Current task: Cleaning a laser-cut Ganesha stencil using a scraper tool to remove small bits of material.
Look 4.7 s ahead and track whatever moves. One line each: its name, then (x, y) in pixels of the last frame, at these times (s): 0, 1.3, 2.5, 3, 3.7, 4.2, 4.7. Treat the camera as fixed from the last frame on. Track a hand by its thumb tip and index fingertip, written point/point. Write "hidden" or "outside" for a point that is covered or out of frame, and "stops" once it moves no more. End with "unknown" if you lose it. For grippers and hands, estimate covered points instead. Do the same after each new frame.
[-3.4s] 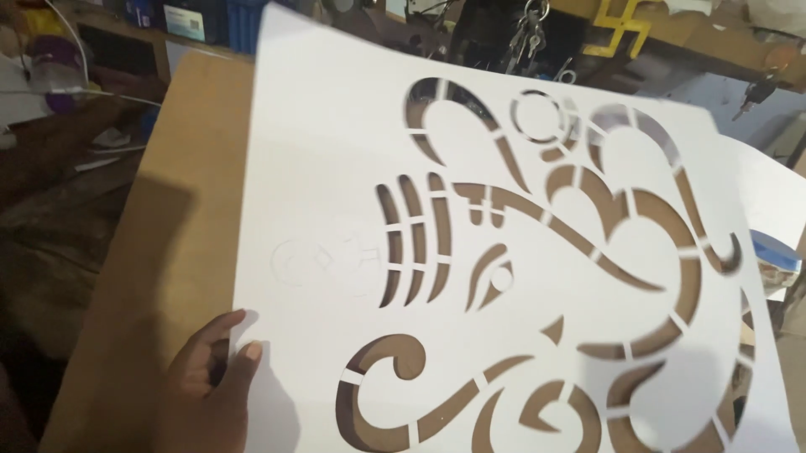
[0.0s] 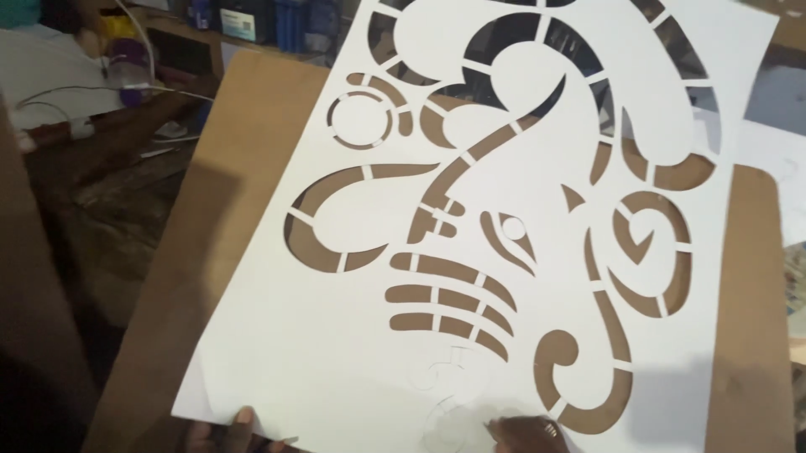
white Ganesha stencil sheet: (510, 201) (486, 219) (480, 215) (481, 215) (479, 220) (479, 217) (479, 213)
flat metal scraper blade with red mark: hidden (555, 427) (526, 347) (527, 345) (509, 338) (527, 356) (513, 349)
right hand: (506, 419)/(502, 413) (478, 402)/(482, 392) (466, 355)/(465, 357) (467, 353)/(464, 359) (457, 361)/(459, 362) (458, 365)/(458, 368) (452, 354)/(450, 362)

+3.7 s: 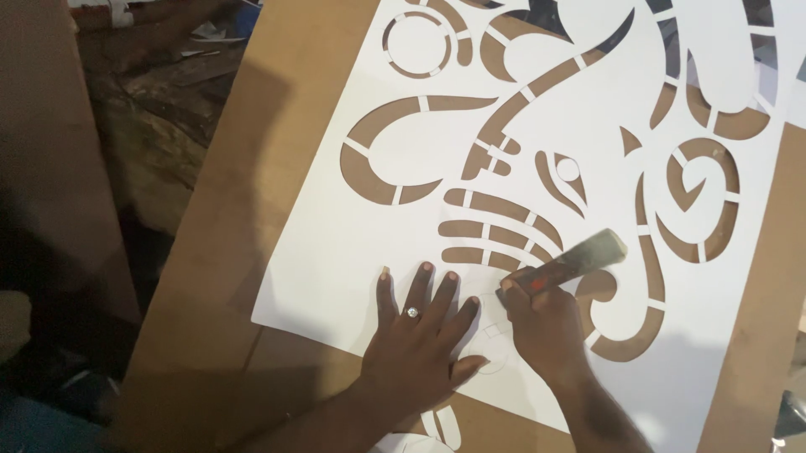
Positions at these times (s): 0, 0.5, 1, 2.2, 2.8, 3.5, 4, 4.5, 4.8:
white Ganesha stencil sheet: (565, 145) (564, 142) (564, 138) (565, 138) (562, 132) (549, 146) (529, 181) (535, 202) (539, 206)
flat metal scraper blade with red mark: (564, 267) (582, 284) (570, 277) (552, 254) hidden hidden hidden (650, 441) (644, 440)
left hand: (484, 362)/(472, 302) (482, 368)/(471, 305) (484, 368)/(471, 303) (483, 367)/(470, 303) (484, 367)/(475, 302) (478, 387)/(476, 318) (439, 406)/(471, 358) (463, 404)/(486, 356) (471, 401)/(482, 350)
right hand: (510, 285)/(507, 286) (512, 289)/(507, 291) (508, 278)/(500, 286) (497, 285)/(497, 289) (641, 396)/(641, 390) unknown

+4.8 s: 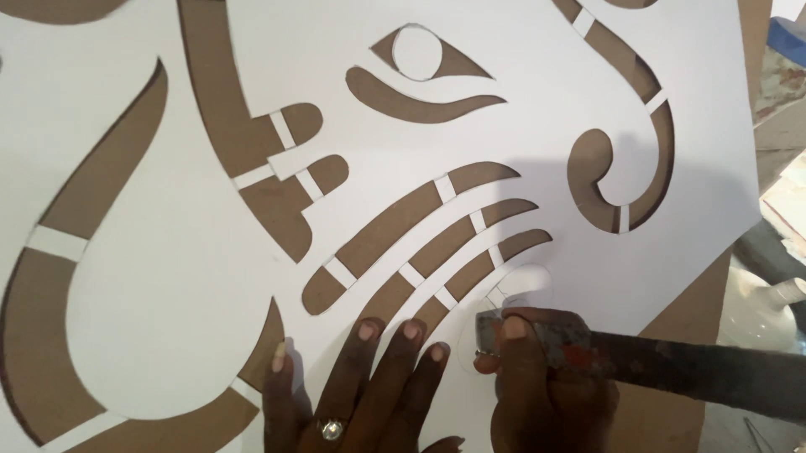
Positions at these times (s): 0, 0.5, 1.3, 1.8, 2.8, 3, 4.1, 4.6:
white Ganesha stencil sheet: (397, 76) (400, 75) (392, 78) (387, 77) (384, 75) (384, 75) (381, 67) (379, 70)
flat metal scraper blade with red mark: (642, 361) (642, 354) (633, 340) (631, 337) (625, 341) (626, 342) (627, 362) (647, 345)
left hand: (454, 443)/(429, 356) (449, 446)/(424, 357) (442, 441)/(420, 358) (445, 440)/(420, 358) (441, 438)/(416, 347) (442, 441)/(417, 344) (442, 432)/(417, 341) (441, 441)/(416, 346)
right hand: (516, 320)/(515, 322) (514, 313)/(512, 320) (507, 309)/(502, 321) (498, 315)/(493, 325) (484, 326)/(483, 333) (484, 328)/(485, 335) (477, 355)/(475, 341) (505, 341)/(502, 339)

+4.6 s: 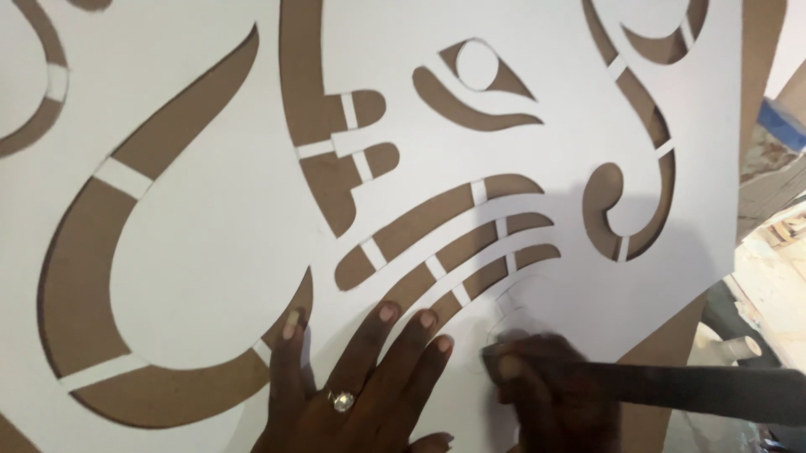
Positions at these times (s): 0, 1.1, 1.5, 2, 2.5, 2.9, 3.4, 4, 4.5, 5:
white Ganesha stencil sheet: (451, 78) (450, 62) (452, 60) (462, 58) (448, 46) (449, 43) (449, 60) (450, 50) stops
flat metal scraper blade with red mark: (649, 384) (650, 365) (657, 408) (658, 414) (624, 339) (624, 329) (593, 301) (595, 286) (600, 287) (611, 304)
left hand: (447, 447)/(437, 351) (441, 433)/(430, 339) (437, 450)/(428, 353) outside/(427, 366) outside/(431, 377) outside/(431, 372) outside/(433, 367) outside/(429, 367) stops
right hand: (512, 359)/(507, 357) (518, 331)/(506, 335) (530, 349)/(523, 344) (523, 368)/(521, 352) (496, 336)/(495, 322) (496, 332)/(493, 320) (488, 325)/(493, 319) (496, 321)/(495, 312) (496, 322)/(499, 316) (501, 325)/(501, 319)

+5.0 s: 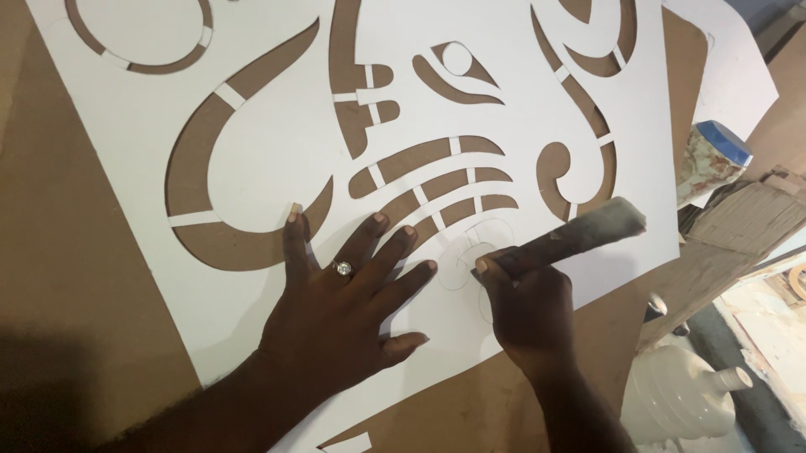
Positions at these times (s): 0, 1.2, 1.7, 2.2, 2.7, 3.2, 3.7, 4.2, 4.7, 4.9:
white Ganesha stencil sheet: (436, 62) (430, 57) (427, 59) (427, 57) (438, 51) (447, 53) (466, 41) (488, 41) (478, 55) (480, 52)
flat metal scraper blade with red mark: (560, 243) (565, 274) (562, 282) (557, 290) (605, 346) (530, 358) (463, 369) (569, 271) (522, 189) (518, 187)
left hand: (419, 345)/(425, 266) (418, 343)/(421, 265) (417, 342)/(419, 265) (417, 345)/(419, 266) (401, 357)/(422, 272) (402, 366)/(421, 280) (378, 327)/(405, 243) (416, 282)/(407, 214) stops
right hand: (482, 264)/(484, 267) (482, 274)/(478, 289) (482, 277)/(470, 294) (477, 281)/(467, 302) (516, 308)/(511, 296) (479, 381)/(485, 379) (454, 350)/(439, 336) (492, 267)/(469, 237) (453, 231)/(447, 232) (453, 228)/(445, 228)

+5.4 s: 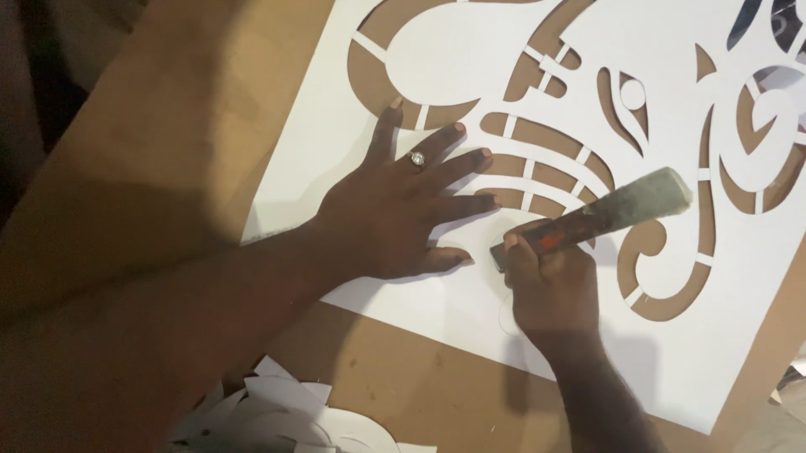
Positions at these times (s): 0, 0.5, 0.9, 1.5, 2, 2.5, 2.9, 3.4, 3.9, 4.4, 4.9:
flat metal scraper blade with red mark: (594, 219) (581, 218) (574, 220) (566, 220) (559, 230) (546, 241) (547, 260) (551, 359) (625, 297) (625, 277) (618, 290)
small curled white paper cutout: hidden hidden hidden hidden hidden hidden hidden hidden (503, 249) (503, 249) (504, 282)
right hand: (511, 244)/(506, 255) (505, 247)/(504, 249) (505, 254)/(503, 253) (504, 261)/(503, 260) (501, 260)/(505, 262) (498, 265)/(503, 259) (497, 274)/(502, 257) (508, 294)/(505, 285) (540, 276)/(533, 274) (540, 272)/(530, 273) (536, 270)/(522, 258)

